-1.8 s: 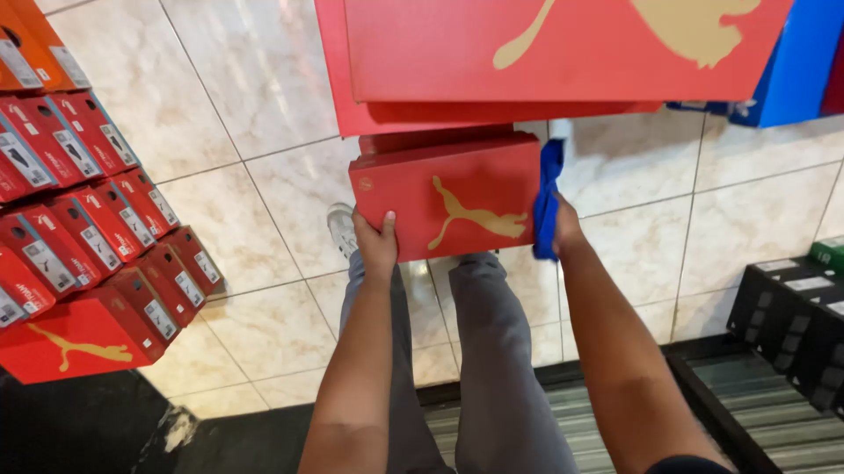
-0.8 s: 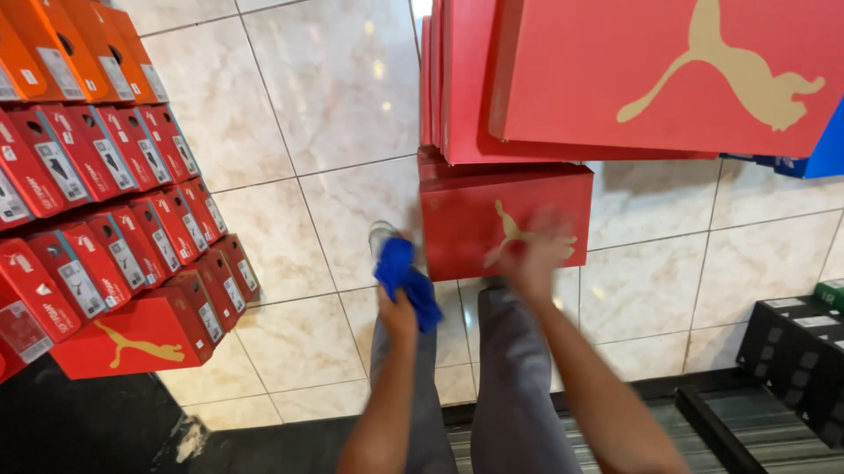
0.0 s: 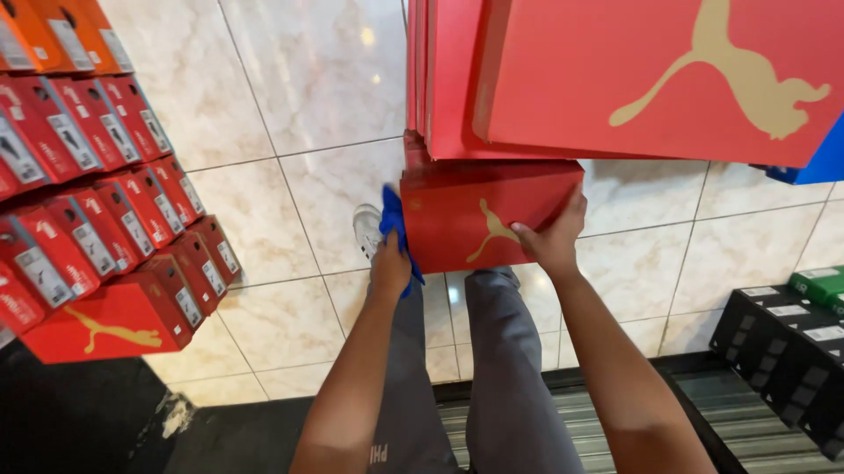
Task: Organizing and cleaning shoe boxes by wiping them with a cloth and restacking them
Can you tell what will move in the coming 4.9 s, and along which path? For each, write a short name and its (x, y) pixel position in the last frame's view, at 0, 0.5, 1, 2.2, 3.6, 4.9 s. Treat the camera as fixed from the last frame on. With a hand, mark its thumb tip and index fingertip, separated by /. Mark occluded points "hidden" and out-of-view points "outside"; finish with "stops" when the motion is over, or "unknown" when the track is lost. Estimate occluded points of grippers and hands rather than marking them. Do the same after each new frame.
blue cloth: (397, 234) (390, 321) (537, 315) (571, 302) (549, 366) (184, 371)
red Puma shoe box: (491, 217) (498, 270) (501, 263) (504, 267) (452, 282) (97, 321)
left hand: (402, 250)/(396, 229) (384, 331)/(380, 304) (435, 323)/(405, 301) (419, 318)/(416, 300) (335, 308)/(331, 297) outside
right hand: (510, 227)/(583, 177) (592, 319)/(588, 312) (525, 304)/(525, 282) (594, 294)/(568, 276) (529, 331)/(528, 294) (147, 336)/(177, 317)

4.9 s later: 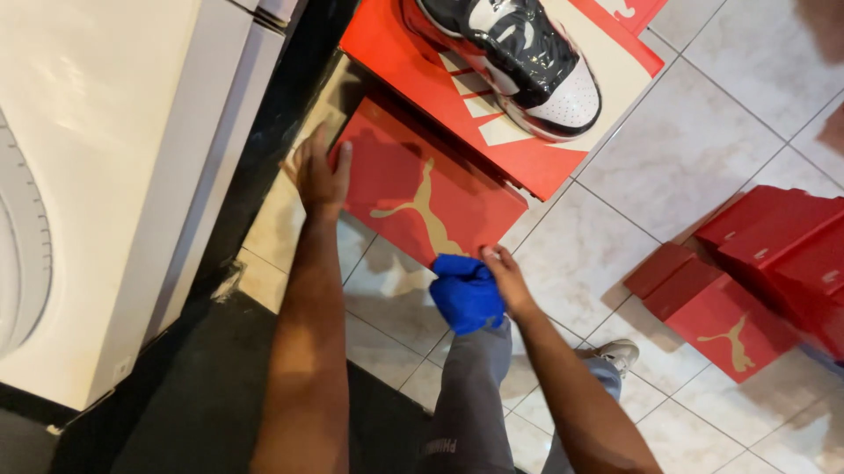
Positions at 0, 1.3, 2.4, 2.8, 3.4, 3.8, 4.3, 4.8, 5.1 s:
blue cloth: (466, 294) (667, 372) (745, 344) (694, 314) (707, 319) (697, 354) (619, 350) (635, 354) (613, 313)
red Puma shoe box: (425, 195) (395, 212) stops
red Puma shoe box: (729, 329) (729, 329) (709, 328) (701, 331) (694, 330) (664, 323) (698, 327) (704, 326) (708, 331)
left hand: (347, 145)/(325, 124) (573, 343)/(561, 336) (685, 307)/(669, 284) (669, 313)/(647, 291) (663, 311)/(648, 289) (662, 310)/(648, 288) (671, 309)/(652, 285) (628, 331)/(634, 324) (620, 308)/(610, 304)
right hand: (485, 248)/(486, 246) (702, 377)/(688, 370) (755, 313)/(765, 314) (695, 285)/(691, 270) (732, 292)/(720, 288) (724, 360)/(716, 355) (602, 355)/(596, 341) (664, 350)/(646, 351) (715, 349)/(780, 352)

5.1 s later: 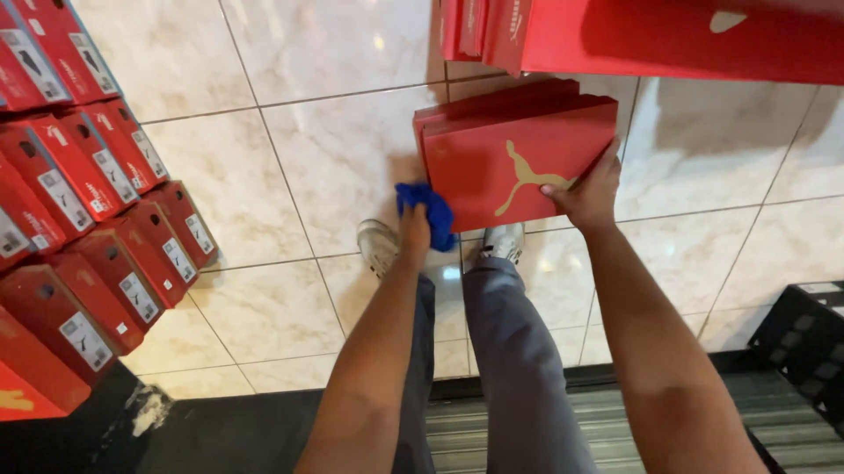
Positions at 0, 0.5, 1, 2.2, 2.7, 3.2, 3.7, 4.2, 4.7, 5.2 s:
blue cloth: (427, 213) (417, 203) (518, 208) (739, 235) (477, 254) (517, 241) (547, 272) (608, 245) (581, 231) (610, 426)
red Puma shoe box: (520, 165) (512, 165) (507, 158) (527, 208) (515, 213) (510, 211) (525, 212) (515, 175) (509, 180) (476, 346)
left hand: (424, 205)/(423, 203) (415, 194)/(415, 193) (476, 215)/(476, 187) (429, 281)/(432, 266) (434, 277)/(429, 263) (429, 276)/(424, 264) (443, 268)/(415, 249) (444, 177)/(422, 174) (440, 162)/(419, 161) (285, 443)/(284, 378)
right hand: (536, 185)/(619, 126) (535, 187)/(613, 136) (524, 221)/(541, 197) (780, 256)/(710, 174) (470, 295)/(454, 255) (506, 272)/(492, 243) (568, 288)/(542, 272) (602, 205)/(617, 181) (563, 200)/(573, 188) (592, 398)/(584, 357)

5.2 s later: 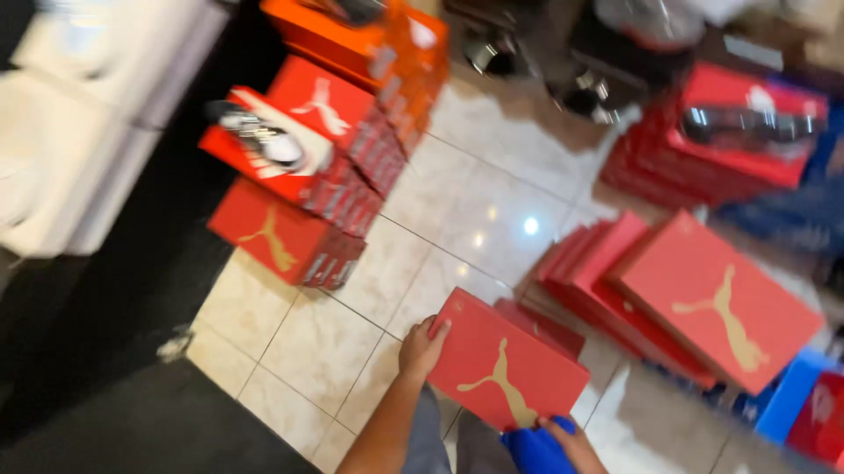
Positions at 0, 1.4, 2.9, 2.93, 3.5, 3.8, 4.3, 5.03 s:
blue cloth: (541, 449) (282, 288) (525, 357) (529, 363) (528, 346) (532, 315) (546, 325) (564, 347)
red Puma shoe box: (505, 366) (278, 227) (314, 247) (314, 247) hidden hidden hidden hidden
red Puma shoe box: (543, 329) (543, 329) (543, 329) (543, 329) (523, 342) (524, 345) (523, 342) (524, 334)
left hand: (448, 322)/(437, 317) (222, 178)/(225, 189) (488, 333)/(481, 325) (488, 330)/(481, 321) (499, 316)/(497, 300) (500, 315)/(498, 300) (499, 313)/(499, 298) (498, 307)/(496, 292)
right hand: (542, 418)/(543, 411) (290, 257)/(298, 264) (526, 369)/(543, 356) (528, 365)/(544, 352) (510, 351)/(514, 332) (520, 300)/(525, 304) (526, 320)/(539, 309) (542, 351)/(559, 342)

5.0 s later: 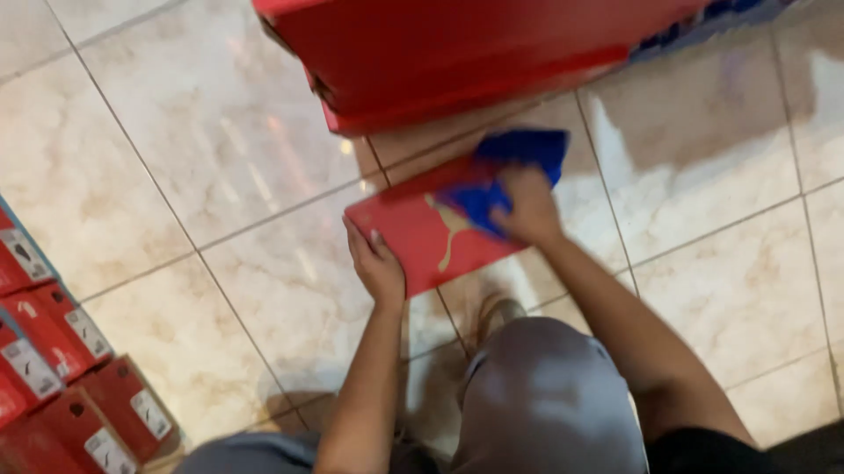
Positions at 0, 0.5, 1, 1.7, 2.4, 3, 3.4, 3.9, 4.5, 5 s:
blue cloth: (508, 178) (538, 249) (414, 341) (374, 256) (338, 223) (487, 309) (431, 320) (470, 319) (271, 318) (365, 307)
red Puma shoe box: (442, 226) (444, 218) (452, 224) (451, 225) (454, 227) (474, 287) (470, 280) (466, 282) (439, 224) (425, 221)
left hand: (372, 234)/(344, 219) (371, 232)/(341, 216) (379, 233)/(348, 216) (368, 259)/(355, 242) (343, 250)/(345, 241) (522, 342)/(538, 308) (472, 356)/(489, 342) (510, 370)/(520, 356) (294, 290)/(300, 280) (377, 253)/(365, 243)
right hand: (488, 216)/(494, 179) (533, 240)/(516, 233) (436, 340)/(435, 339) (490, 192)/(522, 153) (544, 201)/(563, 167) (586, 323)/(573, 270) (585, 312)/(570, 281) (586, 311)/(570, 281) (539, 224)/(539, 202) (483, 218)/(493, 194)

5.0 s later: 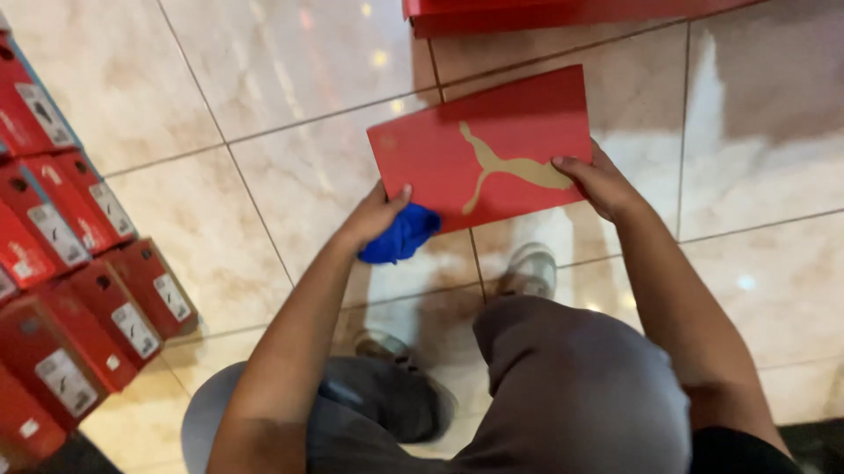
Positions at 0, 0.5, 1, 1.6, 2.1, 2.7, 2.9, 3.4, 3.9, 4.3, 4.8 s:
blue cloth: (400, 234) outside hidden outside outside outside hidden hidden hidden hidden hidden
red Puma shoe box: (481, 151) outside hidden outside outside outside outside outside hidden hidden hidden
left hand: (423, 179)/(408, 166) outside unknown
right hand: (549, 159)/(563, 133) outside unknown

